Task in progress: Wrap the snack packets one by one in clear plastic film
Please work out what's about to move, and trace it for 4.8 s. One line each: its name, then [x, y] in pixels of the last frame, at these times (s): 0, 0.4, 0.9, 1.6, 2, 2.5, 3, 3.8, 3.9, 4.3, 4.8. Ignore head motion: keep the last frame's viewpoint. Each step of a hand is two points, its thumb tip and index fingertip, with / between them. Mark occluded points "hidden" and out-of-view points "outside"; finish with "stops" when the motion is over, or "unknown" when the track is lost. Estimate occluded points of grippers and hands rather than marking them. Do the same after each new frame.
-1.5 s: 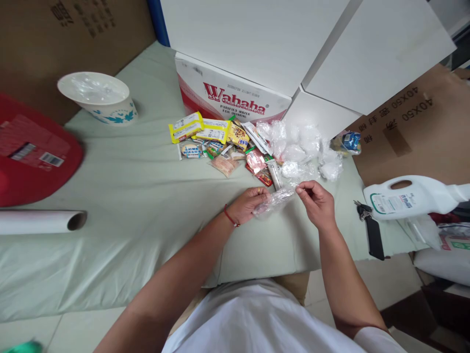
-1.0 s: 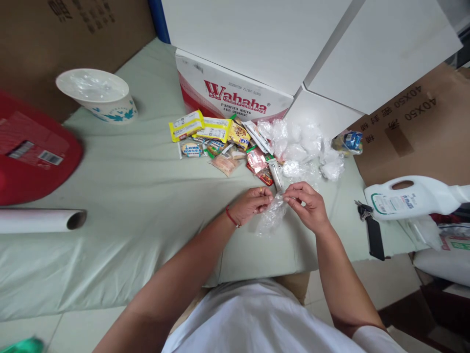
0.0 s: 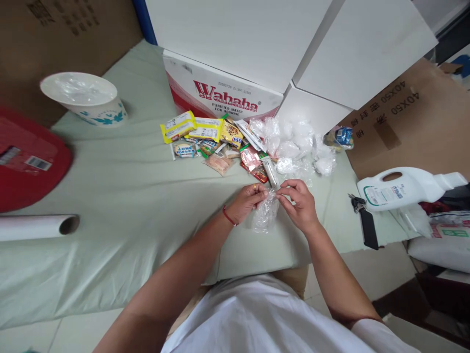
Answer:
clear plastic film sheet: [265, 210] [277, 202] [263, 215] [266, 217] [265, 218] [262, 221] [263, 211] [261, 215] [260, 215] [262, 210] [239, 209]
left hand: [271, 193]/[263, 197] [257, 176]/[248, 181] [248, 174]/[239, 175] [269, 208]/[266, 210] [267, 206]/[264, 210] [267, 210]/[266, 210] [254, 204]/[251, 206] [257, 195]/[249, 202] [250, 188]/[243, 199] [248, 191]/[250, 200] [193, 204]/[204, 210]
right hand: [281, 196]/[277, 194] [298, 235]/[289, 231] [292, 249]/[286, 248] [280, 210]/[276, 210] [278, 209]/[275, 211] [276, 212]/[272, 211] [278, 195]/[272, 200] [275, 210]/[268, 213] [279, 212]/[271, 212] [289, 204]/[278, 201] [278, 188]/[276, 196]

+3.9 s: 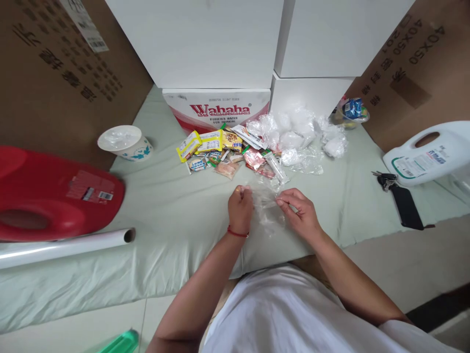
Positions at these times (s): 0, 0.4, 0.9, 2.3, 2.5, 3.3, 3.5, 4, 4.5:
clear plastic film sheet: [265, 208] [267, 203] [247, 206] [256, 213] [257, 215] [260, 219] [260, 223] [259, 215] [255, 222]
left hand: [252, 185]/[249, 196] [247, 188]/[254, 196] [205, 208]/[217, 211] [239, 244]/[241, 201] [235, 247]/[241, 201] [225, 220]/[234, 198] [225, 204]/[234, 196] [237, 204]/[237, 188] [239, 205]/[235, 188]
right hand: [280, 202]/[274, 204] [292, 194]/[285, 193] [281, 180]/[282, 188] [279, 216]/[285, 207] [282, 220]/[285, 203] [231, 282]/[220, 266] [222, 302]/[210, 276] [218, 290]/[210, 282] [208, 154]/[205, 138]

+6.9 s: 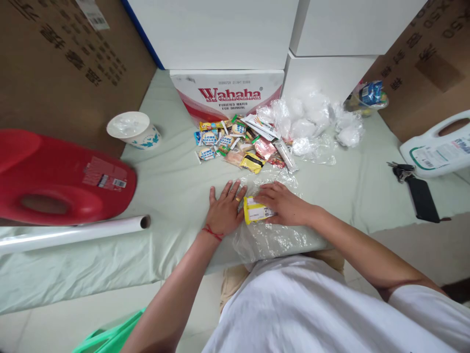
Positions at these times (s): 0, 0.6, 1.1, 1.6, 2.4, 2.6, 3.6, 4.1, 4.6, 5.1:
clear plastic film sheet: [270, 221] [269, 218] [263, 215] [267, 213] [268, 213] [265, 208] [262, 195] [258, 197] [259, 197] [258, 203]
yellow and white snack packets: [259, 209] [265, 205] [264, 205] [268, 202] stops
left hand: [245, 205]/[249, 186] [247, 204]/[248, 186] [229, 204]/[231, 182] [221, 196]/[214, 178] [229, 246]/[234, 246] [221, 220]/[227, 223] [211, 207]/[213, 202] [266, 212]/[273, 203] [263, 211]/[267, 203] [250, 218]/[259, 216]
right hand: [266, 220]/[252, 198] [269, 216]/[254, 195] [266, 220]/[250, 207] [263, 271]/[253, 273] [314, 234]/[306, 234] [309, 209]/[306, 212] [288, 172]/[287, 172] [249, 172]/[248, 172] [244, 175]/[246, 178] [254, 211]/[250, 212]

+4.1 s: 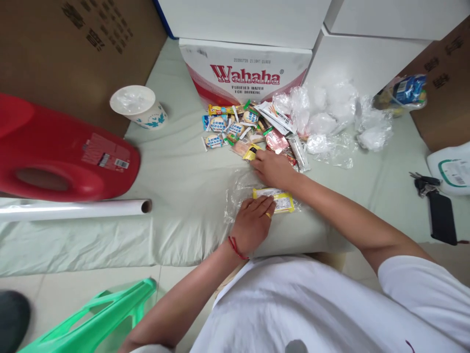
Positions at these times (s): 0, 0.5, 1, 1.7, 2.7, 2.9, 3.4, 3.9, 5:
clear plastic film sheet: [263, 196] [265, 197] [263, 202] [259, 205] [261, 211] [260, 210] [256, 213] [263, 209] [275, 193]
left hand: [270, 213]/[278, 205] [267, 212]/[272, 203] [253, 218]/[262, 216] [231, 205]/[229, 187] [231, 219]/[228, 197] [235, 215]/[241, 216] [212, 238]/[221, 238] [235, 226]/[233, 228] [279, 211]/[279, 198]
right hand: [256, 168]/[255, 167] [251, 172]/[253, 174] [258, 212]/[253, 211] [262, 229]/[259, 231] [276, 206]/[267, 203] [276, 208]/[267, 205] [279, 217]/[266, 214] [275, 224]/[266, 216] [294, 177]/[298, 178]

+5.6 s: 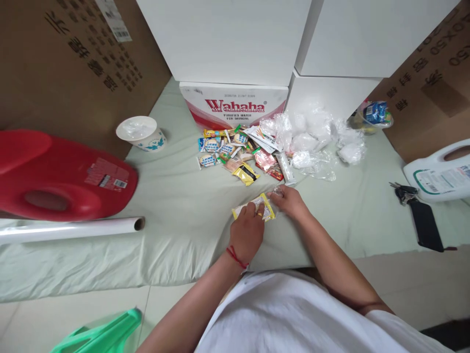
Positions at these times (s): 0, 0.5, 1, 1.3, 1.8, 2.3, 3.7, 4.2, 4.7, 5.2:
clear plastic film sheet: [258, 206] [248, 208] [248, 213] [251, 206] [254, 210] [252, 206] hidden [369, 127] stops
yellow and white snack packets: [254, 208] [245, 209] [250, 211] [251, 206] [254, 210] [252, 206] hidden [369, 127] stops
crumpled ball of clear film: [301, 159] [301, 159] [301, 159] [301, 159] [301, 159] [301, 159] [301, 159] [301, 159] [306, 155] [262, 206]
left hand: [258, 219]/[262, 205] [257, 227]/[266, 212] [236, 225]/[241, 220] [253, 229]/[259, 212] [256, 238]/[252, 210] [253, 214]/[255, 202] unknown
right hand: [268, 193]/[275, 198] [258, 202]/[254, 210] [249, 231]/[244, 212] [252, 239]/[246, 220] [256, 265]/[249, 252] [282, 228]/[275, 223] unknown

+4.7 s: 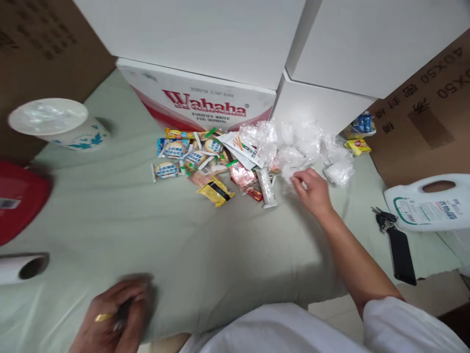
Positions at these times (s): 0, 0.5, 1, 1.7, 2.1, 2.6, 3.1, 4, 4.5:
crumpled ball of clear film: [292, 175] [232, 239] [219, 233] [225, 231] [232, 223] [234, 225] [240, 222] [243, 232] [238, 232]
long silver snack packet: [266, 187] [266, 187] [254, 192] [232, 197] stops
right hand: [293, 178]/[292, 181] [233, 238]/[234, 242] [254, 201]/[256, 187] [250, 138]/[252, 132] [341, 160]/[336, 163] [230, 244]/[230, 232] [246, 228]/[249, 225] [252, 233]/[253, 224] [247, 245]/[245, 240]

